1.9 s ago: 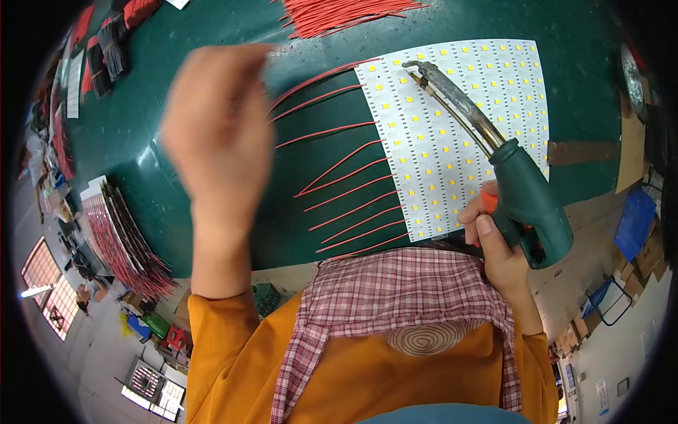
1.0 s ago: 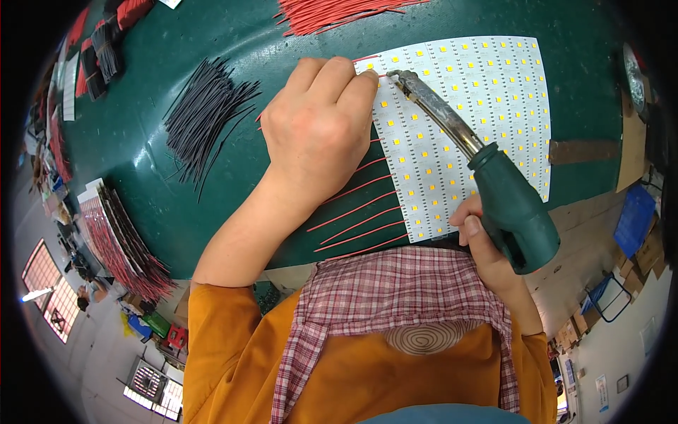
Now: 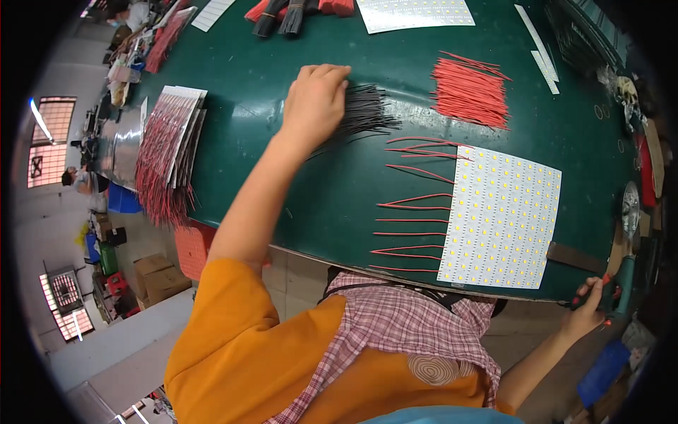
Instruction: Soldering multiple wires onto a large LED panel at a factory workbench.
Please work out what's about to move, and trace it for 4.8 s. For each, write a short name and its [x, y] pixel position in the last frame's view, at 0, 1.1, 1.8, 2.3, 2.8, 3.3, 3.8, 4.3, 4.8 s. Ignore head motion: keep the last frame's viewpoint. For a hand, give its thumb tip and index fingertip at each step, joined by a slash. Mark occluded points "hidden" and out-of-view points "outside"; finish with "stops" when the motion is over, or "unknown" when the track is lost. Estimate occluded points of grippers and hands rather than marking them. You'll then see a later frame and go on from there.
green soldering gun: [626, 270] [589, 270] [576, 270] [576, 270] [557, 250] [539, 254] [508, 325] [492, 345] [494, 344]
small bunch of black wires: hidden [367, 79] [366, 70] [327, 126] [443, 152] [459, 162] [453, 270] stops
left hand: [354, 85]/[358, 73] [368, 79]/[364, 71] [361, 75]/[355, 71] [333, 156]/[328, 158] [420, 148]/[437, 143] [436, 158]/[454, 154] [434, 269]/[448, 263] [431, 272]/[448, 270] [432, 272]/[449, 270]
right hand: [602, 285]/[607, 278] [559, 290]/[569, 275] [547, 290]/[559, 276] [544, 291]/[556, 274] [521, 282]/[529, 259] [505, 280]/[513, 256] [474, 343]/[481, 323] [471, 362]/[473, 350] [463, 362]/[471, 345]

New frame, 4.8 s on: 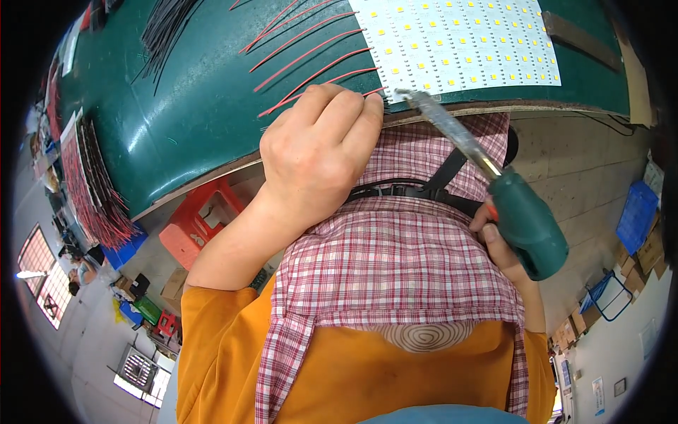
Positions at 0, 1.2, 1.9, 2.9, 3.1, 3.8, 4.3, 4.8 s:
green soldering gun: [510, 191] [517, 176] [506, 164] [503, 153] [498, 151] [505, 134] [496, 134] [494, 140]
small bunch of black wires: [386, 103] [383, 92] [373, 74] [366, 57] [368, 53] [354, 34] [354, 36] [356, 40]
left hand: [355, 115]/[375, 99] [356, 101]/[369, 86] [343, 82]/[359, 68] [337, 60]/[352, 49] [336, 61]/[355, 48] [323, 48]/[338, 35] [326, 49]/[342, 35] [329, 53]/[341, 41]
right hand: [476, 228]/[477, 200] [482, 212]/[476, 209] [469, 212]/[466, 190] [471, 194]/[469, 174] [484, 192]/[469, 184] [464, 182]/[461, 175] [463, 178]/[462, 174] [465, 181]/[463, 169]

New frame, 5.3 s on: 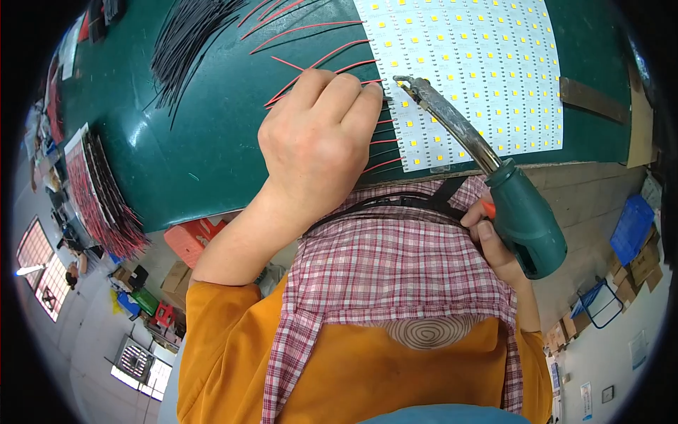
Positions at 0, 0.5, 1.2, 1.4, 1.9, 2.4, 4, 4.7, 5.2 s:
green soldering gun: [510, 187] [506, 179] [515, 178] [510, 172] [505, 163] [509, 157] [508, 144] [507, 139] [507, 138]
small bunch of black wires: [386, 95] [376, 73] [379, 77] [379, 76] [375, 55] [373, 60] hidden hidden hidden
small bunch of black wires: hidden hidden hidden hidden hidden hidden hidden [220, 3] [151, 88]
left hand: [360, 103]/[368, 94] [345, 82]/[366, 72] [355, 87]/[365, 78] [355, 86]/[363, 78] [346, 69]/[361, 59] [347, 73]/[358, 64] [199, 8]/outside [205, 8]/[205, 8] [210, 74]/[214, 67]
right hand: [473, 227]/[476, 190] [469, 219]/[474, 179] [471, 218]/[473, 182] [471, 211]/[472, 194] [466, 205]/[462, 202] [472, 201]/[470, 190] [477, 190]/[476, 155] [480, 186]/[481, 157] [472, 191]/[469, 175]

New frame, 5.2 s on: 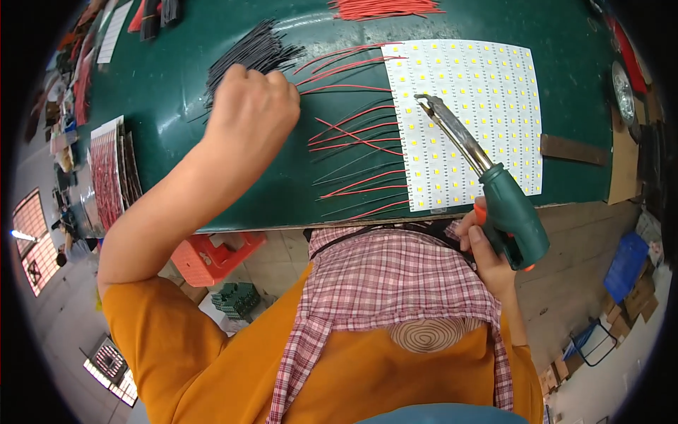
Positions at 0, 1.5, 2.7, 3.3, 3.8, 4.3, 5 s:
green soldering gun: [499, 187] [500, 185] [502, 191] [498, 191] [503, 183] [498, 172] [504, 157]
small bunch of black wires: [210, 104] [389, 92] [380, 90] [395, 95] [394, 97] [388, 77] [385, 70]
left hand: [264, 106]/[269, 101] [366, 99]/[377, 89] [359, 101]/[369, 90] [373, 108]/[381, 96] [370, 107]/[383, 97] [367, 88]/[378, 79] [364, 76]/[376, 67]
right hand: [470, 229]/[468, 217] [463, 229]/[468, 189] [465, 234]/[472, 201] [461, 230]/[463, 216] [468, 224]/[469, 198] [462, 215]/[464, 188] [469, 202]/[471, 167]

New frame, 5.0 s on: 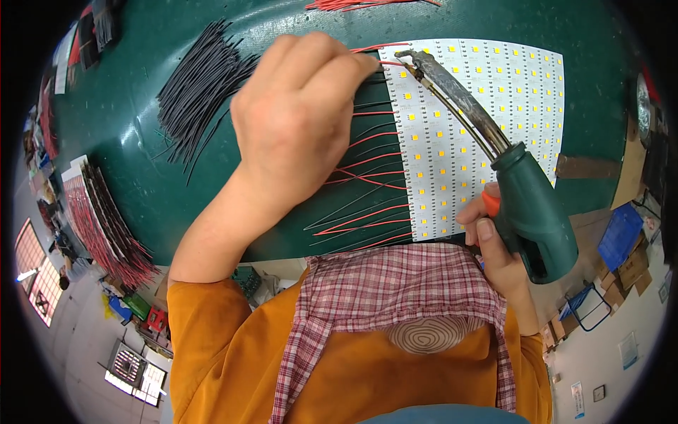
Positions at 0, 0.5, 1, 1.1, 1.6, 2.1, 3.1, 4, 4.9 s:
green soldering gun: [518, 175] [510, 170] [526, 166] [527, 167] [541, 213] [517, 251] [539, 191] [533, 205] [554, 209]
left hand: [352, 74]/[369, 64] [347, 69]/[369, 58] [348, 68]/[365, 58] [354, 69]/[363, 63] [282, 70]/[299, 58] [361, 193]/[384, 193] [387, 77]/[405, 66] [394, 100]/[412, 88] [402, 98]/[405, 90]
right hand: [476, 222]/[480, 183] [468, 221]/[472, 190] [482, 216]/[490, 179] [484, 217]/[492, 181] [496, 252]/[504, 217] [481, 279]/[480, 256] [492, 238]/[491, 225] [490, 250]/[494, 230] [510, 245]/[519, 213]

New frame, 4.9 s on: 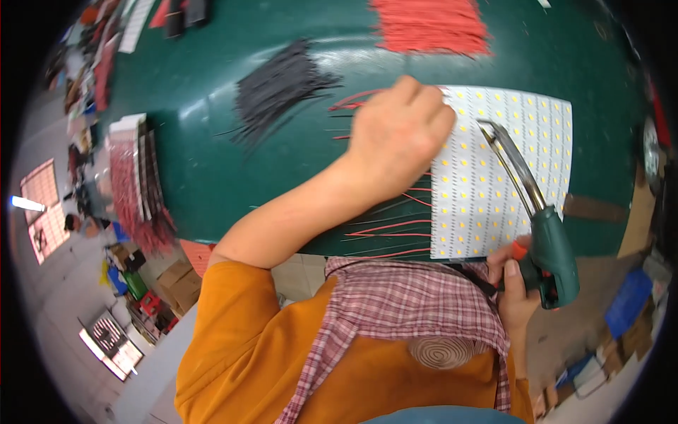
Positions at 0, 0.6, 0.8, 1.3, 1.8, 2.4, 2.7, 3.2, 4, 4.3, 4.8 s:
green soldering gun: [548, 230] [545, 247] [549, 241] [547, 238] [547, 237] [552, 236] [551, 236] [551, 241] [545, 236] [542, 239] [538, 243]
small bunch of red wires: hidden hidden hidden outside hidden hidden hidden hidden [206, 109] [212, 110] [204, 123]
left hand: [428, 127]/[430, 121] outside outside outside outside outside outside outside [246, 130]/[245, 134] [259, 131]/[258, 136] [273, 125]/[273, 124]
right hand: [507, 261]/[517, 234] [507, 274]/[519, 250] [512, 272]/[524, 248] [510, 272]/[521, 250] [509, 270]/[520, 246] [511, 270]/[524, 244] [511, 271]/[524, 245] [510, 274]/[523, 248] [507, 269]/[518, 244] unknown

